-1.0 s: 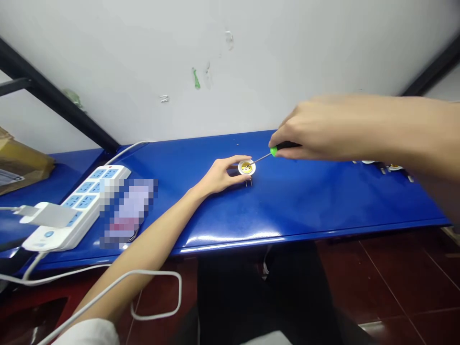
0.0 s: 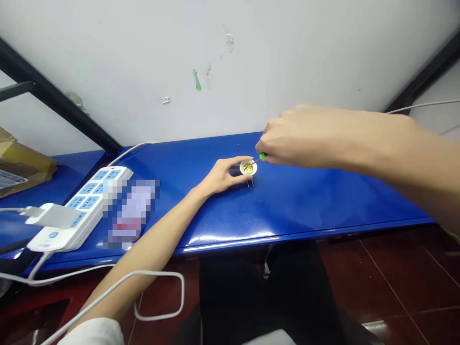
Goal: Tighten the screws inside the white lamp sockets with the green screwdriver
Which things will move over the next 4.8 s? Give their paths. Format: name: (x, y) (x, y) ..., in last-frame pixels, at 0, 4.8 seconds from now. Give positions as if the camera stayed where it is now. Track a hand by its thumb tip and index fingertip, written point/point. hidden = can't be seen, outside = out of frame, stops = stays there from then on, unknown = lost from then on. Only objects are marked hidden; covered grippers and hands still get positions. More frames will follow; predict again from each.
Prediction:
left hand: (253, 178)/(254, 160) (249, 170)/(251, 166)

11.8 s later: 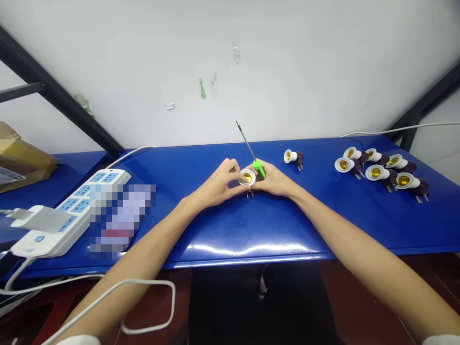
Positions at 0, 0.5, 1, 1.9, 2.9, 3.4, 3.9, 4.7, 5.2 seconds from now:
green-handled screwdriver: (257, 164) (258, 164) (258, 164) (258, 164) (331, 147) (295, 156) (264, 163) (261, 163) (258, 164)
left hand: (251, 189)/(249, 186) (250, 189)/(248, 183) (249, 189)/(247, 185) (252, 188)/(251, 172) stops
right hand: (243, 190)/(245, 175) (243, 189)/(246, 175) (242, 189)/(246, 176) (246, 189)/(250, 175) (337, 160)/(329, 150) unknown

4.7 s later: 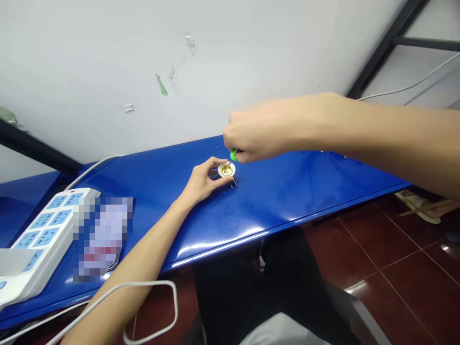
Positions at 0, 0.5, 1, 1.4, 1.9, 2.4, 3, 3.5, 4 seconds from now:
green-handled screwdriver: (234, 155) (231, 157) (229, 156) (228, 157) (230, 155) (227, 150) (224, 150) (231, 145) (233, 150)
right hand: (246, 156)/(253, 154) (245, 156)/(251, 158) (243, 153)/(247, 155) (244, 151)/(240, 155) (246, 149)/(243, 154) (247, 134)/(246, 141) (232, 142)/(236, 139) (244, 133)/(254, 131) (254, 138)/(253, 146)

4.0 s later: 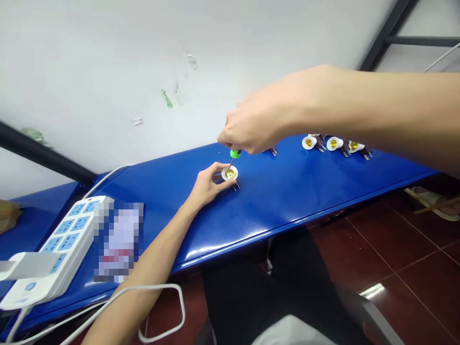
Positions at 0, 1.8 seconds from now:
green-handled screwdriver: (235, 153) (249, 135)
left hand: (239, 182)/(231, 169) (223, 165)/(221, 159)
right hand: (254, 141)/(253, 149) (260, 128)/(255, 133)

